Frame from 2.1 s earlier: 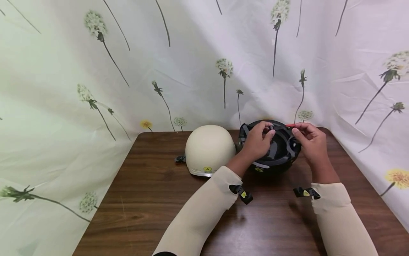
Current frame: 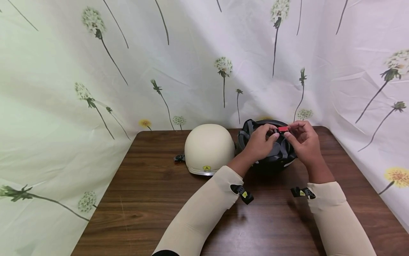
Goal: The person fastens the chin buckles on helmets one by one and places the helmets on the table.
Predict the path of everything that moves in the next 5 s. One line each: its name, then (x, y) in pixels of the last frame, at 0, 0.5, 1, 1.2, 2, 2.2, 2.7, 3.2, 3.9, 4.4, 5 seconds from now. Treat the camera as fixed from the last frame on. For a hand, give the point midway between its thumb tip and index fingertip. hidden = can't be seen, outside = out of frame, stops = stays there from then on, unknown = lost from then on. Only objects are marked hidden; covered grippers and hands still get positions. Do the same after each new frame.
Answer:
left hand: (269, 132) (268, 130) (265, 129) (257, 128) (245, 135) (244, 134) (244, 139) (240, 137) (240, 142) (240, 146) (241, 149)
right hand: (280, 129) (279, 127) (281, 129) (284, 132) (283, 137) (284, 136) (290, 137) (291, 138) (293, 140) (297, 140) (300, 140)

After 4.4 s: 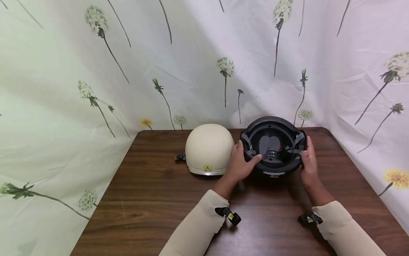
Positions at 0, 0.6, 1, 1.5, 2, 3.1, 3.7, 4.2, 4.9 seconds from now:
left hand: (241, 146) (242, 150) (242, 151) (251, 156) (261, 159) (265, 169) (265, 169) (266, 163) (268, 156)

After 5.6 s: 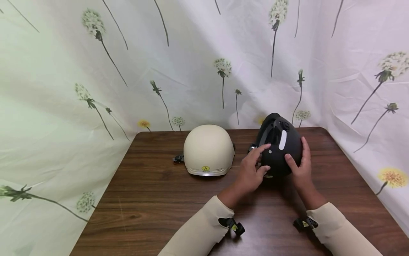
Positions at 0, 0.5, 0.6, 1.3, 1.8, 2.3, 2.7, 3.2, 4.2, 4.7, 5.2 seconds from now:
black helmet: (279, 145) (278, 144) (276, 144) (269, 143) (268, 143) (268, 144) (269, 147) (269, 148) (265, 151) stops
left hand: (262, 156) (254, 153) (252, 153) (242, 152) (243, 153) (245, 156) stops
right hand: (286, 145) (280, 142) (279, 142) (274, 142) (272, 142) (271, 141) (268, 141) (274, 142) (269, 143) stops

